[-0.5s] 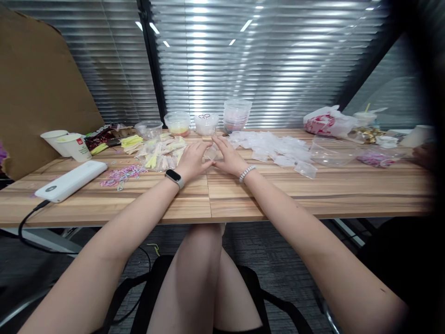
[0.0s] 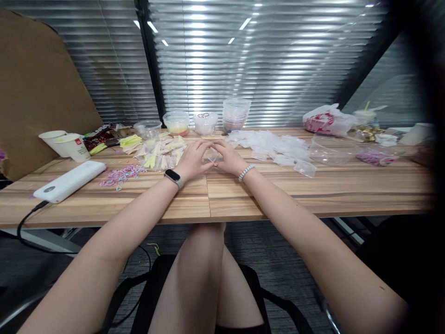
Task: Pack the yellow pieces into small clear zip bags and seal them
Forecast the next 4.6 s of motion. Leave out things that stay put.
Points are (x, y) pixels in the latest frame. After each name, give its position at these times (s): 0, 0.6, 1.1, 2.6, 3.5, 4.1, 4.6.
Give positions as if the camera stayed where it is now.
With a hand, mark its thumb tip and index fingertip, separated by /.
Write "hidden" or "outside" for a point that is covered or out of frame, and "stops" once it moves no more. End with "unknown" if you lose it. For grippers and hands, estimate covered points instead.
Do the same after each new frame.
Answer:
left hand: (215, 161)/(215, 144) (215, 162)/(216, 144) (216, 164)/(216, 147) (212, 158)/(209, 142) (209, 164)/(204, 157) (211, 168)/(207, 163) (211, 168)/(207, 163)
right hand: (213, 162)/(208, 146) (212, 163)/(209, 148) (212, 165)/(208, 150) (211, 167)/(211, 160) (209, 167)/(212, 166) stops

